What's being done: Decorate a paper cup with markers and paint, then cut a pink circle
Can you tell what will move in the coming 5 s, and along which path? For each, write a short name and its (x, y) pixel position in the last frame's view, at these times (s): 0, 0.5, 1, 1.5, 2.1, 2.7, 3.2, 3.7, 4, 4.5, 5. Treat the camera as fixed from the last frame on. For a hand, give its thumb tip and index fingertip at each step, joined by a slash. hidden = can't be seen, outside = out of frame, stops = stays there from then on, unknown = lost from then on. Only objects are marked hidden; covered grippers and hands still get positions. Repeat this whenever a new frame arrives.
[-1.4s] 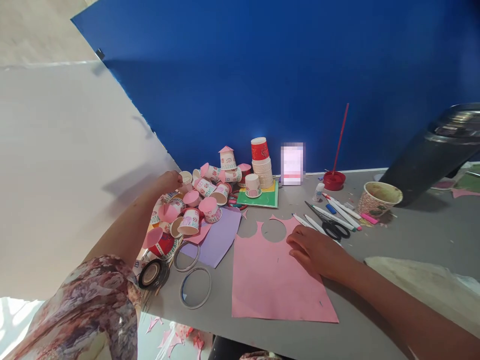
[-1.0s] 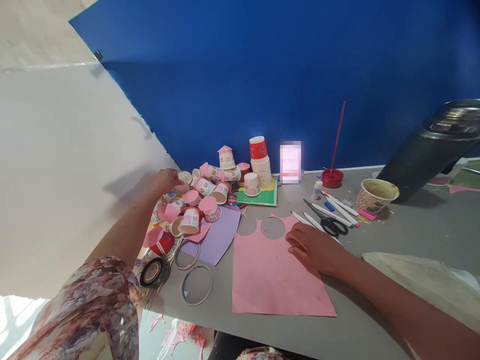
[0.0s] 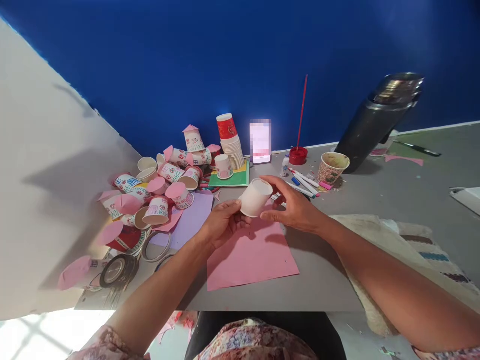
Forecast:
plain white paper cup: (256, 198) (273, 198) (273, 208) (264, 224) (258, 233) (185, 216) stops
thin grey tape ring: (167, 264) (167, 264) (167, 264) (167, 264) (167, 264) (167, 264) (172, 269) (172, 268) (225, 246) (258, 224) (257, 226)
white marker with pink end: (278, 195) (278, 195) (278, 195) (278, 195) (278, 195) (278, 195) (278, 195) (278, 195) (286, 188) (274, 179) (259, 182)
left hand: (247, 198)/(248, 207) (244, 262)/(247, 245) (237, 268)/(240, 249) (237, 267)/(240, 248) (247, 267)/(237, 226) (177, 248)/(166, 235) (178, 278)/(170, 259) (174, 273)/(164, 253) (227, 260)/(220, 231) (248, 245)/(255, 231) (246, 246)/(255, 241)
right hand: (260, 213)/(258, 180) (275, 200)/(271, 187) (277, 209)/(268, 195) (265, 229)/(256, 212) (260, 236)/(250, 216) (281, 198)/(282, 204) (294, 201)/(294, 203) (296, 202)/(295, 203) (298, 198)/(288, 190) (287, 198)/(277, 186) (280, 198)/(273, 200)

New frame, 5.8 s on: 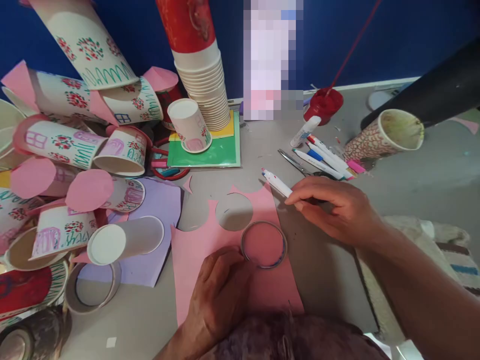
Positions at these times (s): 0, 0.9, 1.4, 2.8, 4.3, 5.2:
white marker with pink end: (279, 185) (284, 185) (292, 184) (268, 203) (268, 207) (299, 186)
right hand: (299, 203)/(288, 207) (301, 204)/(287, 208) (303, 204)/(288, 205) (288, 222)/(281, 223) (279, 222)/(279, 224) (292, 206)/(288, 200)

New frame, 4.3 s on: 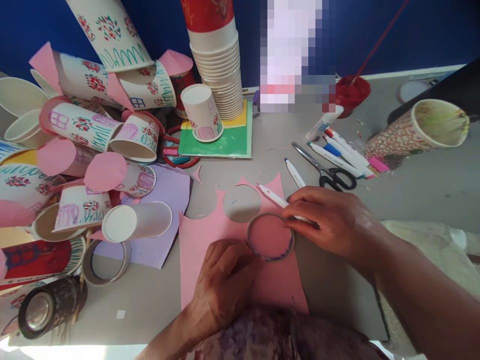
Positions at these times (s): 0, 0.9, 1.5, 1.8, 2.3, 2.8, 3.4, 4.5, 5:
white marker with pink end: (277, 200) (327, 179) (421, 168) (477, 207) (316, 277) (286, 304) (305, 301) (281, 275) (315, 318)
left hand: (247, 265)/(265, 261) (246, 262)/(262, 256) (248, 269)/(267, 255) (259, 284)/(271, 263) (257, 279)/(269, 266) (259, 283)/(270, 267) (261, 283)/(267, 271) (258, 281)/(270, 266) (257, 279)/(270, 267)
right hand: (287, 216)/(287, 219) (303, 199)/(299, 193) (326, 194)/(330, 162) (347, 188)/(331, 190) (293, 235)/(289, 236) (280, 258)/(272, 253) (290, 247)/(297, 253) (278, 235)/(273, 235) (302, 245)/(309, 258)

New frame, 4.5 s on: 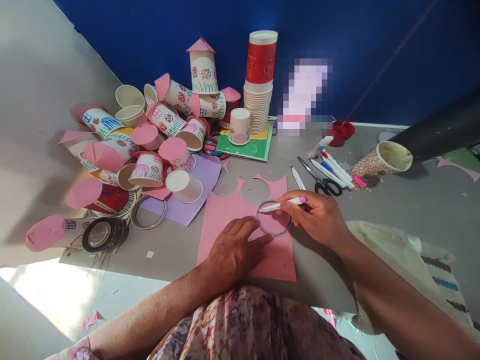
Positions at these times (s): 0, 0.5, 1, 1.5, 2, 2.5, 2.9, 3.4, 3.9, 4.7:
thin grey tape ring: (274, 218) (273, 219) (280, 220) (219, 235) (202, 225) stops
white marker with pink end: (283, 205) (298, 219) (324, 174) (310, 170) stops
pink paper sheet with circular cutouts: (249, 232) (249, 232) (249, 232) (249, 232) (249, 232) (251, 230) (250, 229) (258, 222) (256, 212) (250, 181)
black-handled scissors: (320, 180) (320, 180) (320, 180) (320, 180) (320, 180) (320, 180) (320, 180) (320, 180) (326, 179) (341, 168)
left hand: (259, 249)/(270, 238) (258, 247)/(270, 238) (275, 238)/(275, 200) (211, 240)/(204, 215) (231, 269)/(235, 258) (232, 267)/(236, 259) (228, 263)/(235, 259) (231, 257)/(239, 256) (224, 244)/(237, 244) (215, 212)/(229, 214)
right hand: (281, 203)/(277, 207) (296, 207)/(300, 221) (322, 174)/(317, 174) (314, 184)/(308, 185) (289, 191)/(284, 200) (283, 198)/(284, 191) (287, 196)/(295, 214) (307, 173)/(294, 199) (330, 185)/(333, 187) (343, 166)/(318, 182)

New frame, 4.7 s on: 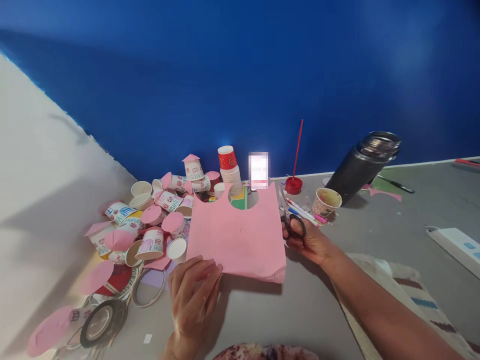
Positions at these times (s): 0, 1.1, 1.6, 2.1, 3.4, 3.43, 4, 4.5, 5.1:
pink paper sheet with circular cutouts: (237, 238) (248, 256) (240, 246) (239, 242) (236, 248) (235, 247) (234, 251) (235, 253) (232, 244)
black-handled scissors: (289, 220) (282, 240) (275, 237) (272, 241) (274, 245) (274, 245) (276, 247) (278, 249) (280, 249)
left hand: (212, 272)/(221, 270) (234, 225)/(243, 224) (228, 220)/(224, 234) stops
right hand: (288, 219)/(285, 230) (268, 258)/(274, 254) (277, 241)/(275, 253) (275, 246)/(279, 258) (268, 256)/(279, 261) (268, 256)/(279, 262) (270, 260)/(286, 265) (275, 263)/(289, 267) (280, 266)/(291, 268)

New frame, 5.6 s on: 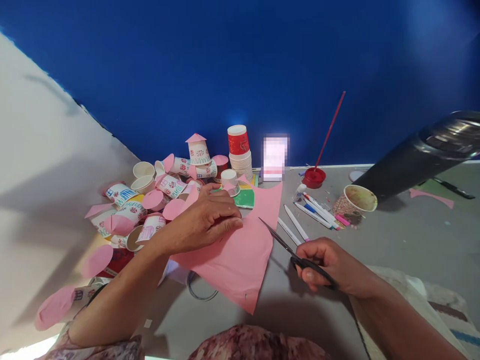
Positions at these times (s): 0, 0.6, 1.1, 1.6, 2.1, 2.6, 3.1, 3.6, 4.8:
pink paper sheet with circular cutouts: (233, 255) (228, 252) (220, 258) (222, 258) (220, 258) (219, 260) (215, 262) (215, 266) hidden
black-handled scissors: (295, 256) (294, 258) (293, 262) (294, 261) (294, 262) (293, 265) (294, 267) (294, 271) (294, 274)
left hand: (243, 220)/(233, 231) (242, 220)/(232, 231) (242, 222)/(230, 234) (247, 225)/(234, 236) (247, 227)/(236, 237) (247, 232)/(235, 241) (250, 241)/(234, 246) (251, 242)/(233, 251) unknown
right hand: (297, 281)/(306, 278) (294, 282)/(308, 281) (296, 284)/(310, 284) (299, 284)/(307, 283) (295, 286)/(312, 284) (295, 290)/(309, 287) (294, 296)/(314, 289) (297, 297)/(311, 293) (294, 297)/(311, 295)

